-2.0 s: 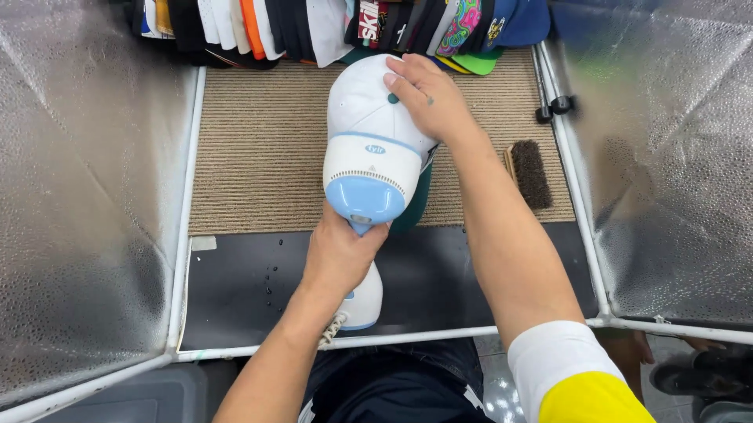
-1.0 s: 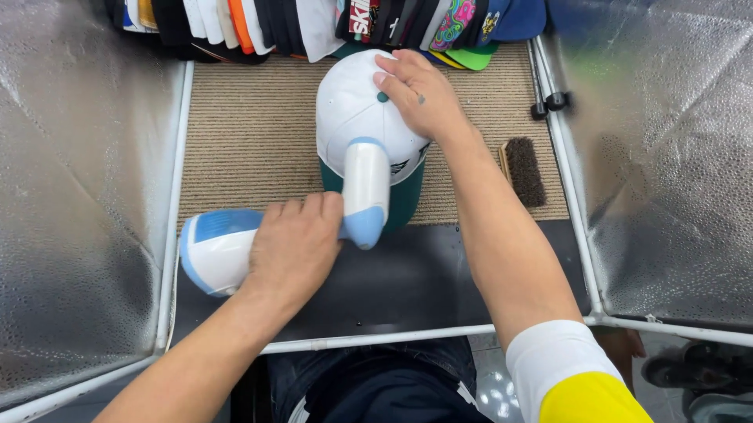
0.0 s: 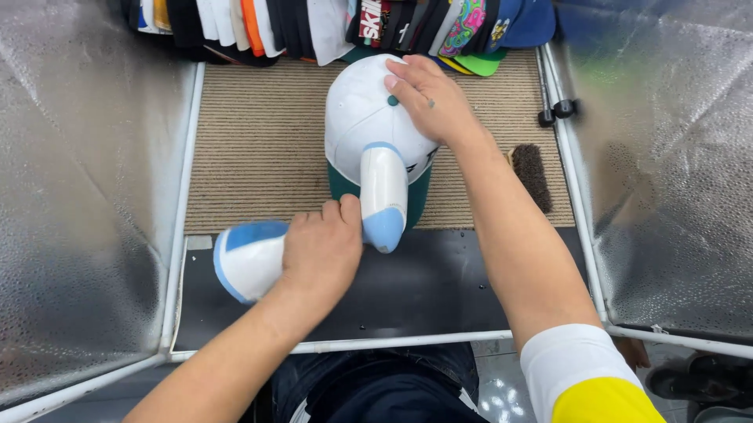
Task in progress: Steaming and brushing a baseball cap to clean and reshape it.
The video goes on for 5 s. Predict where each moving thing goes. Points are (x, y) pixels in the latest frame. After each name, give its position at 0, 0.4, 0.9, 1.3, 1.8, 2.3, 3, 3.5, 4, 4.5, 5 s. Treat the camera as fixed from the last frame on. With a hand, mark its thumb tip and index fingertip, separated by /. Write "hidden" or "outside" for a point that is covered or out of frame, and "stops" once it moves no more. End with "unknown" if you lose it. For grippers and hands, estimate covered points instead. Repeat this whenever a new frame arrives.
white and blue handheld steamer: (329, 233) (351, 243) (371, 243) (390, 233) (400, 224) (354, 244) (281, 214) (343, 179) (307, 243) (282, 226) (269, 190)
left hand: (341, 224)/(344, 216) (388, 250)/(368, 187) (380, 240)/(383, 189) (408, 225)/(407, 182) (418, 221)/(416, 174) (380, 235)/(379, 189) (315, 236)/(306, 197) (363, 195)/(348, 160) (312, 196)/(318, 227) (291, 173)/(302, 203) (310, 165)/(288, 157)
right hand: (392, 79)/(390, 64) (400, 89)/(391, 64) (398, 88)/(390, 65) (400, 91)/(392, 65) (399, 93)/(390, 67) (400, 94)/(391, 70) (400, 94)/(391, 72) (405, 85)/(387, 74) (384, 87)/(386, 75) (380, 89)/(379, 78) (387, 83)/(383, 75)

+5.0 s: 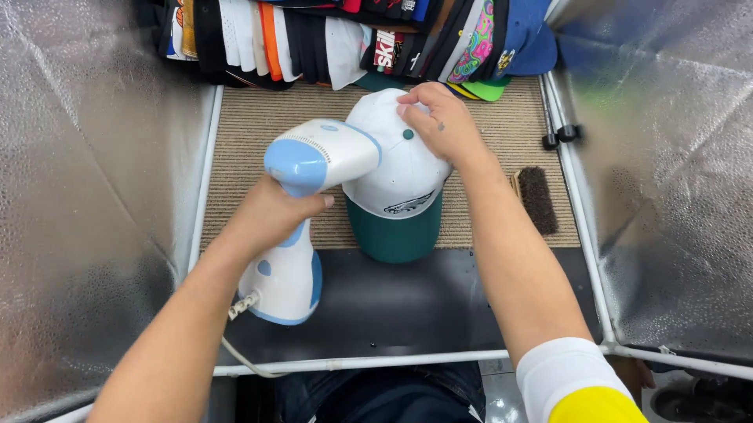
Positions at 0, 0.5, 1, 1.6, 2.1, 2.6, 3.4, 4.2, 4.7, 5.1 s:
white and blue handheld steamer: (294, 211) (307, 136) (296, 130) (267, 229) (266, 271) (300, 301) (412, 330) (278, 200) (277, 195) (276, 183)
wooden brush with dark bristles: (535, 200) (535, 200) (535, 200) (535, 200) (531, 188) (557, 207) (534, 222) (351, 252) (462, 158) (510, 159)
left hand: (335, 188)/(311, 179) (336, 160)/(320, 100) (332, 159)/(329, 122) (305, 243)/(277, 193) (285, 261)/(284, 243) (295, 300)/(336, 254) (403, 344)/(415, 334) (298, 174)/(277, 170) (300, 168)/(270, 163) (289, 164)/(279, 167)
right hand: (404, 109)/(400, 102) (397, 186)/(444, 131) (413, 171)/(440, 129) (426, 161)/(439, 130) (514, 200)/(548, 183) (569, 215)/(542, 197) (521, 229)/(539, 210) (374, 272)/(366, 248) (462, 173)/(484, 134) (533, 149)/(506, 147)

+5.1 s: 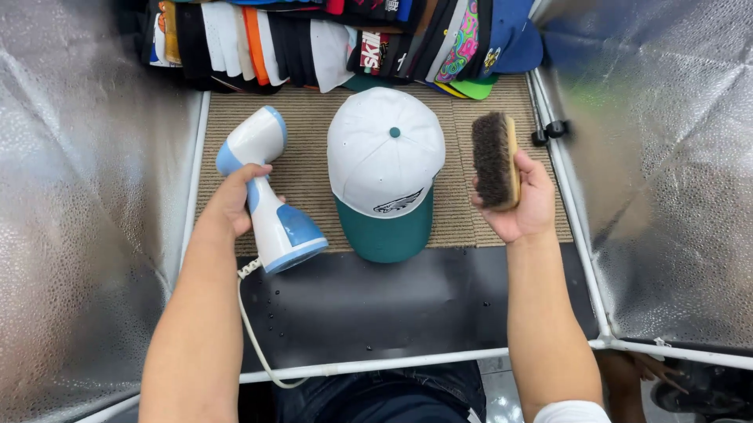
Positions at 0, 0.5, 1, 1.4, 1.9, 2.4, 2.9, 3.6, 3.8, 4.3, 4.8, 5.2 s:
white and blue handheld steamer: (262, 192) (248, 199) (247, 188) stops
wooden brush with dark bristles: (495, 161) (461, 115) (469, 153) (429, 111) (465, 163) (428, 161) (382, 101) (399, 69) (310, 144) (305, 151) (419, 201) (510, 181)
left hand: (276, 172)/(266, 175) (234, 180)/(220, 199) (396, 196)/(358, 159) (405, 192)/(384, 164) (396, 189)/(382, 167) (454, 203)/(401, 139) (377, 143)/(369, 95) (391, 86)/(381, 85) (315, 120)/(306, 123) (311, 159)/(292, 149) (415, 250)/(392, 198) (226, 190)/(206, 191)
right hand: (518, 151)/(492, 149) (469, 119)/(470, 110) (473, 171)/(485, 147) (435, 136)/(433, 117) (469, 176)/(478, 153) (413, 195)/(439, 175) (370, 192)/(374, 172) (372, 191)/(375, 173) (368, 190)/(372, 175) (370, 190)/(375, 174) (402, 235)/(406, 181) (499, 199)/(521, 168)

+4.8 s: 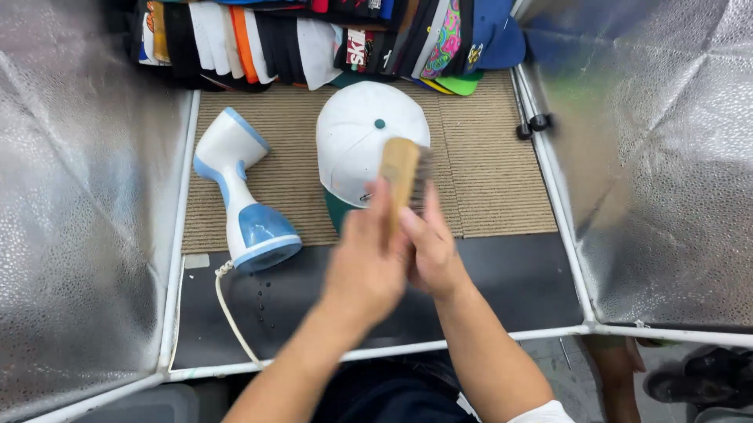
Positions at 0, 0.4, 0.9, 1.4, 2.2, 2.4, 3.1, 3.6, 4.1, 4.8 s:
white and blue handheld steamer: (238, 193) (238, 193) (240, 187) (253, 77) (273, 25) (320, 26) (348, 32) (235, 68) (227, 122) (270, 218)
wooden brush with dark bristles: (404, 182) (499, 169) (510, 179) stops
left hand: (402, 231)/(379, 183) (219, 181)/(200, 184) (256, 177)/(247, 178) (269, 84)/(271, 58) (297, 58)/(308, 29) (349, 48)/(353, 29) (377, 61)/(380, 32) (255, 84)/(265, 54) (261, 128)/(254, 103) (287, 206)/(273, 192)
right hand: (389, 218)/(393, 166) (488, 188)/(509, 156) (355, 155)/(376, 112) (365, 164)/(392, 121) (368, 170)/(395, 128) (369, 170)/(396, 128) (370, 169)/(396, 130) (367, 170)/(394, 131) (364, 168)/(393, 131) (376, 130)/(388, 104)

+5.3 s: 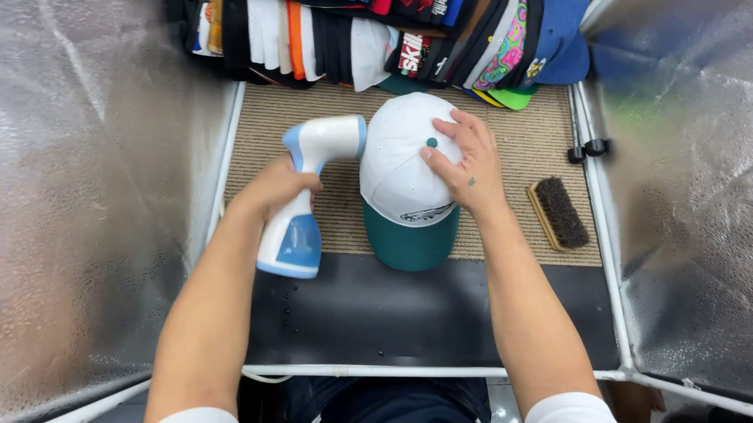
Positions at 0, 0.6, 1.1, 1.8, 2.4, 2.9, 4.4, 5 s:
white and blue handheld steamer: (301, 194) (309, 165) (315, 271) (573, 230) (556, 159) (560, 119) (555, 192) (513, 244)
left hand: (319, 191)/(317, 179) (329, 166)/(328, 156) (322, 268)/(315, 250) (533, 289)/(537, 267) (408, 144)/(387, 114) (407, 145)/(390, 115) (408, 123)/(393, 109) (429, 119)/(408, 101)
right hand: (424, 152)/(437, 124) (424, 149)/(438, 125) (459, 154)/(475, 124) (561, 243)/(594, 211) (540, 169)/(574, 83) (523, 138)/(542, 91) (522, 190)/(523, 182) (490, 215)/(494, 229)

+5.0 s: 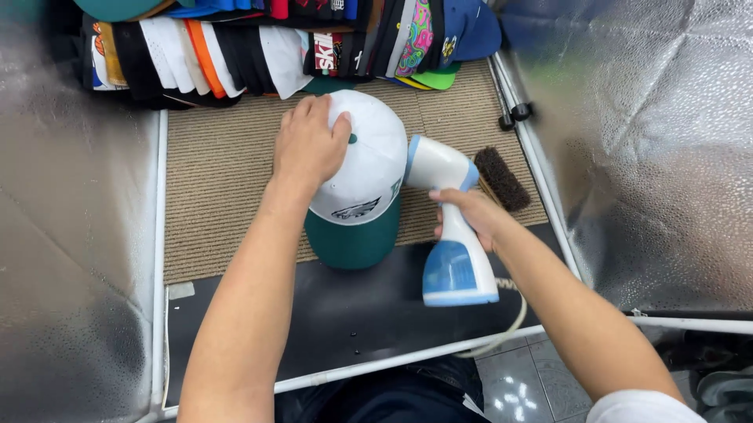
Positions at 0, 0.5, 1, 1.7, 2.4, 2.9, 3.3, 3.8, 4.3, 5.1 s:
white and blue handheld steamer: (454, 219) (458, 162) (479, 251) (217, 236) (199, 208) (191, 206) (156, 153) (160, 163) stops
wooden brush with dark bristles: (501, 180) (501, 180) (501, 180) (501, 180) (483, 175) (472, 178) (455, 181) (400, 167) (400, 141) (391, 233)
left hand: (345, 114)/(325, 99) (345, 116)/(327, 101) (325, 108)/(304, 99) (255, 249)/(219, 224) (221, 209)/(196, 198) (210, 204)/(178, 193) (190, 160)/(140, 145) (201, 179)/(150, 167) (335, 179)/(320, 145) (321, 163)/(327, 145)
right hand: (426, 196)/(435, 208) (431, 150)/(438, 153) (457, 234)/(452, 214) (244, 274)/(249, 203) (478, 210)/(499, 184) (467, 189)/(461, 177) (499, 173)/(454, 168) (403, 179)/(419, 138) (402, 142)/(416, 114) (396, 252)/(402, 227)

